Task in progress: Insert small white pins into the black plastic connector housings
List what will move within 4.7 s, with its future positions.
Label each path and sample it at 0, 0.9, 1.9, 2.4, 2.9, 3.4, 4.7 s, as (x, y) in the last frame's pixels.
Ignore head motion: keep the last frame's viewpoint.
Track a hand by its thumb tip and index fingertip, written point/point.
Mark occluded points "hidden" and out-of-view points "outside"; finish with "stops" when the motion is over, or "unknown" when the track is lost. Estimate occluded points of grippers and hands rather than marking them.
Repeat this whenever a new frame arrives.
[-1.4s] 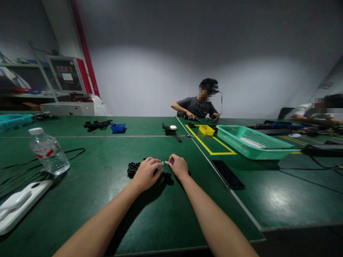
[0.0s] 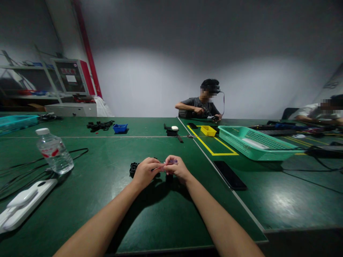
small white pin: (164, 165) hidden (159, 161) (160, 161) (161, 159) (158, 161) (158, 164)
left hand: (163, 167)/(164, 166) (157, 162)/(158, 162) (157, 161)/(157, 161) (157, 162)/(158, 161) (155, 158)/(156, 156) stops
right hand: (161, 168)/(167, 165) (172, 149)/(168, 158) (171, 152)/(172, 159) (169, 153)/(171, 160) (164, 157)/(169, 160) (160, 164)/(164, 164) (159, 166)/(161, 165)

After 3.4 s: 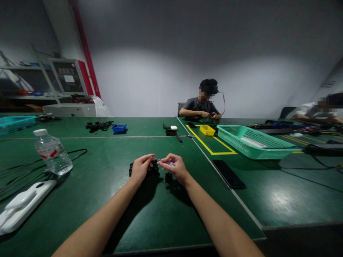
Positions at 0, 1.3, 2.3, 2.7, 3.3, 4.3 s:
thin purple-handled tool: (169, 163) (167, 165) (172, 158) (175, 157) (176, 156) (175, 163)
black plastic connector housing: (169, 178) (169, 178) (169, 178) (167, 177) (163, 170) (156, 165)
left hand: (154, 158)/(155, 155) (153, 159)/(156, 156) (162, 166)/(162, 166) (170, 182)/(170, 173) (163, 175)/(166, 168) (159, 168)/(161, 161)
right hand: (159, 164)/(163, 163) (158, 166)/(161, 165) (165, 155)/(165, 159) (168, 153)/(168, 160) (170, 152)/(170, 161) (166, 158)/(170, 171)

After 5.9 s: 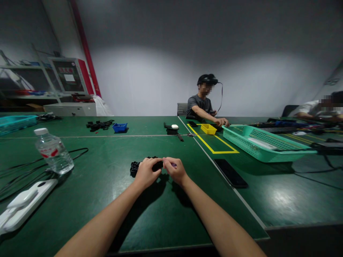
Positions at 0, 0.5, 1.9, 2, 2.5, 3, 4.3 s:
thin purple-handled tool: (173, 165) (171, 166) (172, 165) (172, 165) (171, 166) (171, 166) (181, 158)
black plastic connector housing: (158, 166) (157, 167) (157, 166) (157, 166) (157, 166) (156, 166) (160, 175)
left hand: (160, 169)/(163, 161) (159, 169)/(162, 162) (158, 169)/(162, 161) (158, 169)/(162, 162) (158, 168)/(161, 162) (157, 169)/(161, 163) (161, 181)/(164, 174)
right hand: (164, 159)/(165, 169) (163, 164)/(160, 164) (164, 163)/(161, 163) (164, 164)/(161, 163) (164, 164)/(161, 164) (163, 165)/(161, 165) (173, 156)/(173, 155)

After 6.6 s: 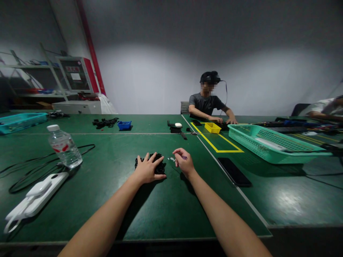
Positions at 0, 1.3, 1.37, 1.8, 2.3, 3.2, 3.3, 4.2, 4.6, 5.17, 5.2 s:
left hand: (165, 178)/(164, 158) (157, 156)/(155, 153) (156, 155)/(154, 154) (156, 154)/(153, 158) (158, 153)/(158, 152) (174, 175)/(175, 174) (174, 176)/(175, 173) (170, 164)/(170, 163) stops

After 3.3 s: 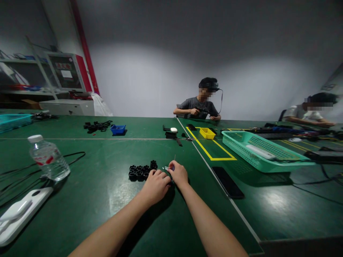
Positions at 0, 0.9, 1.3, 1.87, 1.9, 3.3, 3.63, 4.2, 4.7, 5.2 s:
small white pin: hidden (168, 168) (166, 167) (165, 171) (165, 171) (159, 165) (160, 166) (161, 167) (162, 167) (160, 164)
left hand: (169, 186)/(170, 183) (164, 174)/(165, 172) (164, 173)/(166, 169) (166, 174)/(166, 171) (166, 174)/(166, 171) (157, 165)/(158, 164) (158, 165)/(159, 165) (159, 168)/(161, 168) (159, 167)/(160, 167) (155, 164)/(157, 161)
right hand: (169, 170)/(168, 168) (170, 168)/(170, 166) (166, 168)/(170, 167) (163, 172)/(168, 170) (163, 173)/(168, 170) (176, 157)/(172, 164) (174, 158)/(173, 164) (173, 158)/(172, 165) (171, 160)/(170, 165) (165, 167)/(168, 167)

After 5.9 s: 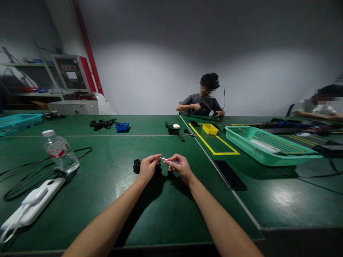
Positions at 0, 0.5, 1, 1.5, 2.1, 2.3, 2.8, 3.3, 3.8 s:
thin purple-handled tool: (174, 161) (174, 160) (175, 161) (174, 162) (180, 160) (180, 159) (181, 159) (181, 158) (184, 156)
black plastic connector housing: (170, 175) (170, 175) (170, 175) (170, 175) (170, 175) (170, 175) (170, 175) (167, 170) (160, 164)
left hand: (159, 159)/(162, 156) (159, 158)/(162, 155) (158, 158)/(161, 156) (159, 158)/(161, 155) (163, 160)/(166, 157) (170, 168)/(173, 167) (173, 181)/(175, 167) (168, 173)/(172, 166) (162, 166)/(165, 158)
right hand: (166, 162)/(169, 163) (167, 160)/(171, 161) (167, 160)/(171, 161) (165, 162)/(168, 162) (170, 156)/(173, 158) (172, 156)/(174, 157) (172, 155)/(174, 157) (172, 154)/(173, 155) (178, 151)/(177, 157)

